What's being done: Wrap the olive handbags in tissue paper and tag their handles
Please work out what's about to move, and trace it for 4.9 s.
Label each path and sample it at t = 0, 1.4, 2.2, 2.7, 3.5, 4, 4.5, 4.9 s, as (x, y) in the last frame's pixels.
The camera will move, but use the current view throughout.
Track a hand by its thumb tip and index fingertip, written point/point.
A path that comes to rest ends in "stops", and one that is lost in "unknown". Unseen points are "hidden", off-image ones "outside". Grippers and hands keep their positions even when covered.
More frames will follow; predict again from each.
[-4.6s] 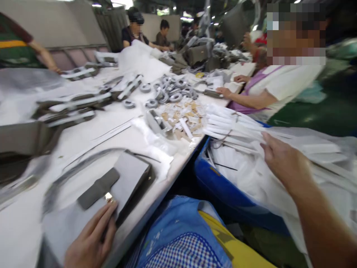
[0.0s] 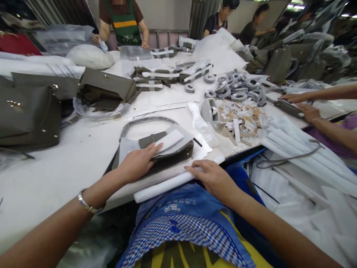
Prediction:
olive handbag with tissue cover: (155, 147) (153, 147) (147, 147) (144, 146) (139, 143) (137, 142) stops
flat white foam strip: (159, 147) (154, 149) (147, 149) (142, 149) (139, 142) (139, 142) (136, 140) (135, 139)
long white foam stick: (176, 181) (150, 169) hidden hidden (144, 151) (141, 153) (139, 153) (138, 152)
left hand: (152, 160)/(162, 144) (166, 161)/(169, 148) unknown
right hand: (198, 175)/(186, 168) (180, 153)/(171, 148) (189, 159)/(186, 157) (171, 158)/(170, 149) (203, 131)/(199, 129) (192, 135)/(188, 135) (169, 162)/(173, 145) (181, 154)/(180, 140)

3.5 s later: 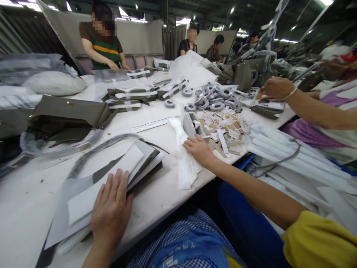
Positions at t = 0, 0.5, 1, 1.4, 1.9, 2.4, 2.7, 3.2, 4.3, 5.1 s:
olive handbag with tissue cover: (107, 185) (105, 183) (103, 183) (101, 183) (98, 185) (114, 188) (117, 199) (113, 203) (102, 201) (106, 197)
flat white foam strip: (107, 184) (107, 183) (104, 181) (101, 180) (93, 179) (112, 186) (117, 201) (115, 206) (102, 204) (106, 202)
long white foam stick: (114, 195) (111, 199) (108, 198) (106, 198) (105, 190) (120, 208) hidden hidden hidden (100, 236)
clear tape piece: hidden hidden (143, 225) (138, 219) (138, 219) (138, 182) (139, 171) (139, 159) (127, 182) (135, 181)
right hand: (189, 148)/(184, 147) (175, 159)/(172, 159) (154, 197)/(157, 172) (167, 181)/(164, 164) (143, 206)/(140, 180) (159, 219)/(146, 218) (152, 201)/(143, 197) (136, 160)/(142, 152) (145, 180)/(135, 184) (150, 198)/(140, 193)

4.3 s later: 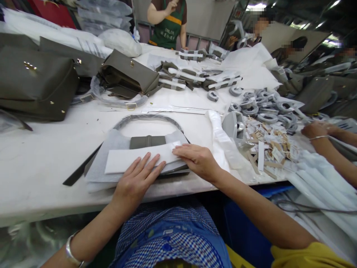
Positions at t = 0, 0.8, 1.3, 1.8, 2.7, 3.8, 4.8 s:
long white foam stick: hidden (134, 181) (132, 183) (130, 184) (130, 185) (129, 185) (127, 184)
clear tape piece: (174, 149) (177, 152) (171, 149) (175, 154) (178, 157) stops
left hand: (153, 175)/(165, 163) (168, 179)/(174, 162) (167, 177)/(176, 165) (167, 178)/(178, 165) (168, 178)/(179, 164) (168, 178)/(178, 164) (168, 180)/(178, 169)
right hand: (182, 155)/(172, 154) (179, 173)/(173, 165) (170, 149)/(167, 144) (188, 171)/(180, 163) (185, 183)/(180, 182) (185, 182)/(178, 180) (186, 172)/(181, 173)

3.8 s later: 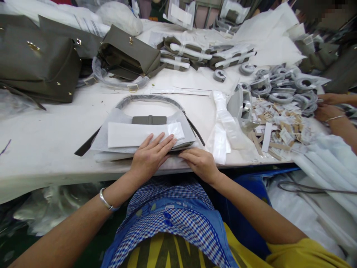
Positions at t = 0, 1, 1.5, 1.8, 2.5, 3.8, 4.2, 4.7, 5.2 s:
clear tape piece: hidden hidden hidden hidden hidden (251, 108) (253, 125) (255, 129) (243, 142)
left hand: (168, 153)/(177, 140) (168, 155)/(177, 145) (166, 154)/(174, 146) (166, 154)/(174, 146) (168, 153)/(175, 139) stops
right hand: (184, 157)/(178, 155) (184, 146)/(179, 147) (174, 138)/(178, 136) (175, 137)/(178, 136) (226, 119)/(224, 117) (259, 101)/(254, 105) (268, 126)/(263, 127) (255, 129)/(251, 135) (243, 149)/(238, 149)

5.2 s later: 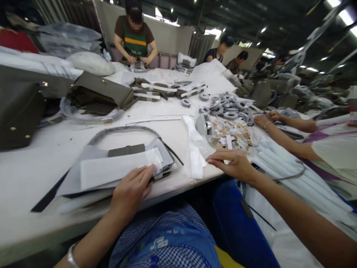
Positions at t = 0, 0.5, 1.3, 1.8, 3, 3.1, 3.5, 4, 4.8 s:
olive handbag with tissue cover: (122, 165) (121, 165) (119, 165) (120, 166) (120, 167) (120, 168) (122, 167) (122, 164) (136, 155)
flat white foam strip: (122, 168) (122, 166) (120, 167) (123, 167) (121, 170) (120, 170) (122, 168) (123, 165) (138, 154)
long white foam stick: (109, 195) (105, 194) (106, 193) (108, 193) (108, 193) (109, 192) (112, 193) (106, 194) (141, 170)
clear tape piece: (153, 156) (149, 156) (147, 156) hidden (150, 156) (148, 155) (153, 159) (152, 154) (160, 146)
clear tape piece: (209, 156) (154, 169) (154, 167) hidden (156, 167) (156, 167) (157, 168) (156, 171) (167, 157)
left hand: (149, 181)/(155, 166) (148, 180)/(154, 163) (155, 175)/(151, 167) (155, 176)/(152, 164) (156, 175)/(151, 165) (156, 175)/(151, 165) (156, 176)/(152, 165) (151, 180)/(151, 165) (123, 180)/(129, 165)
right hand: (209, 163)/(207, 163) (158, 178)/(162, 171) (156, 175)/(155, 168) unknown

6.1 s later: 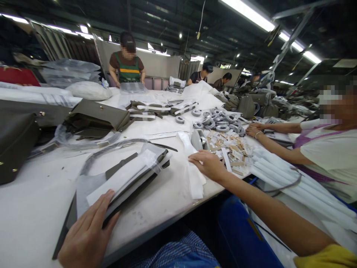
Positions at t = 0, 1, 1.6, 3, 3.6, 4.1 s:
olive handbag with tissue cover: (120, 182) (117, 168) (140, 197) (146, 193) (145, 192) (142, 192)
flat white foam strip: (122, 177) (117, 159) (143, 197) (148, 193) stops
long white foam stick: (134, 186) (127, 168) hidden hidden hidden hidden
clear tape piece: (148, 158) (144, 142) hidden (170, 178) stops
clear tape piece: (157, 167) (152, 147) hidden hidden hidden hidden
clear tape piece: (194, 155) (137, 230) (126, 168) (119, 193) stops
left hand: (116, 208)/(108, 192) (110, 194)/(101, 179) (127, 231)/(136, 216) (135, 231)/(143, 212) (133, 233)/(138, 218) (137, 230)/(130, 214)
right hand: (190, 162)/(188, 163) (124, 206)/(124, 184) (131, 170)/(130, 164) (125, 200)/(116, 205) (136, 210)/(121, 220) (132, 221)/(128, 226)

